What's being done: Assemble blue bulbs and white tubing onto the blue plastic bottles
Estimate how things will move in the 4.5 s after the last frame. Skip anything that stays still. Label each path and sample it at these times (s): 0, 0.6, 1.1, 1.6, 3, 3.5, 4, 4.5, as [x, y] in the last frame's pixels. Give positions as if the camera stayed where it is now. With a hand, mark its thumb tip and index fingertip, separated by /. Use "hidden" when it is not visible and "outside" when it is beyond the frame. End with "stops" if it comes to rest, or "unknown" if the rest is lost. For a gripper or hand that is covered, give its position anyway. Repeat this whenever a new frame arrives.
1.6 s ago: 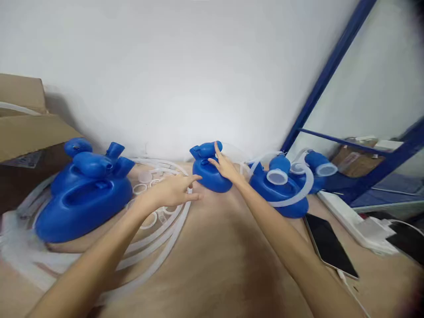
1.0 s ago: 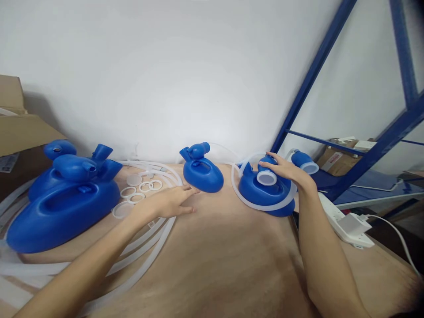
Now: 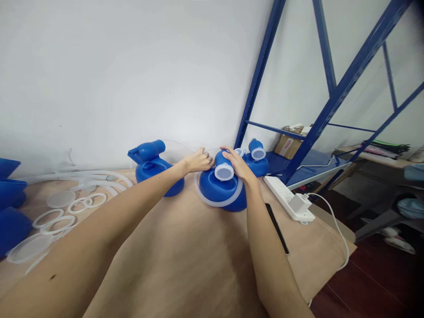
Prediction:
blue bulb: [223, 162] [224, 163] [226, 163] [231, 164] [223, 165] [224, 165] [225, 164] [232, 164]
white corrugated tube: [179, 144] [177, 144] [177, 152] [183, 144] hidden hidden [108, 165] [108, 165]
white cap with retaining ring: [224, 172] [224, 172] [224, 172] [224, 172] [224, 172] [224, 172] [230, 178] [235, 180]
left hand: [212, 162]/[209, 165] [202, 158]/[205, 155] [203, 157]/[203, 158] [195, 144]/[194, 143] unknown
right hand: [223, 152]/[218, 149] [221, 154]/[216, 150] [225, 155]/[222, 153] [226, 157]/[223, 154] [222, 156]/[220, 149] [221, 155]/[222, 144] [214, 159]/[220, 149] [215, 164]/[214, 151]

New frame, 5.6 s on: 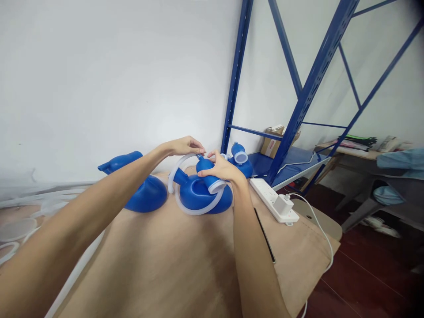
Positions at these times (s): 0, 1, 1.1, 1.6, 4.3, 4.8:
white corrugated tube: [66, 185] [64, 189] [63, 189] [53, 190] [28, 211] [82, 207]
left hand: [204, 155]/[205, 154] [201, 171]/[188, 169] [201, 173]/[187, 171] [202, 174]/[184, 174] outside outside
right hand: [196, 175]/[207, 159] [201, 176]/[204, 164] [202, 177]/[204, 165] [203, 180]/[201, 167] unknown

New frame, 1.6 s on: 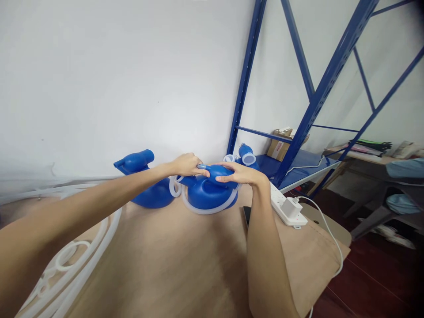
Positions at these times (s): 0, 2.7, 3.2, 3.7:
white corrugated tube: [79, 183] [53, 201] [96, 200] [97, 214]
left hand: [212, 174]/[194, 173] outside outside/[17, 205] [65, 231]/[84, 207]

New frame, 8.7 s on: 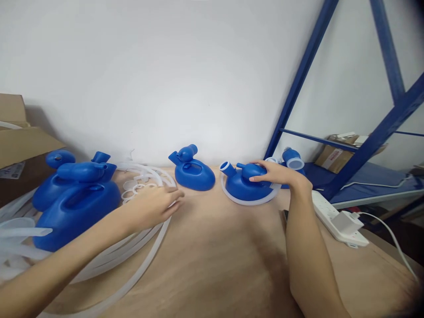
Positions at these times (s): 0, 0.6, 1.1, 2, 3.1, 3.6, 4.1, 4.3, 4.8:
blue plastic bottle: [246, 185] [249, 187] [233, 194] [234, 192] [204, 226] [203, 222] [197, 216] stops
blue bulb: [254, 172] [256, 169] [233, 166] [238, 170] [207, 190] [203, 189] [199, 188] stops
white plastic ring: [224, 165] [230, 170] [211, 181] [216, 182] [170, 200] [173, 199] [138, 191] hidden hidden
white cap with retaining ring: hidden hidden hidden [255, 177] [225, 200] [218, 199] [212, 199] [210, 199] [206, 198]
left hand: [180, 199]/[179, 201] [235, 176]/[228, 179] [214, 190]/[210, 192] [221, 190]/[214, 188] [175, 210]/[166, 217] [185, 199]/[164, 207] [145, 196]/[128, 201] [158, 193]/[158, 182] [200, 202]/[203, 181]
right hand: [248, 178]/[248, 165] [249, 171]/[252, 165] [225, 168]/[231, 159] [243, 186]/[237, 159] [221, 228]/[203, 169] unknown

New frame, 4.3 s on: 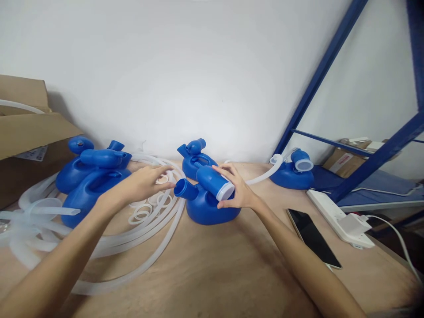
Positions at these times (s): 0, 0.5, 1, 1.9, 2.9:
blue bulb: [213, 181] [212, 183] [212, 183] [205, 176] [216, 188]
white cap with retaining ring: [225, 192] [222, 191] [227, 191] [213, 195] [220, 195]
left hand: [175, 183]/[173, 174] [213, 194]/[216, 175] [213, 195]/[217, 174] [210, 190]/[209, 169] [211, 197]/[222, 176]
right hand: [216, 211]/[211, 166] [213, 200]/[215, 188] [222, 200]/[219, 182] [208, 191]/[214, 187] [173, 159]/[168, 147]

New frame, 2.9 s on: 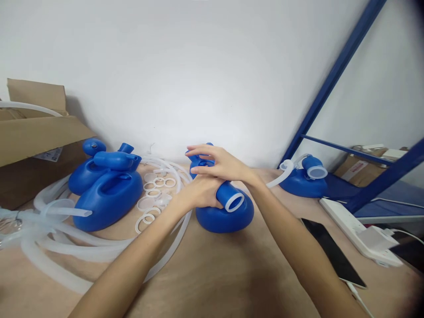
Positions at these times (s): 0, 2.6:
white cap with retaining ring: [235, 202] [149, 213]
right hand: [186, 163]/[181, 151] [224, 179]/[217, 169]

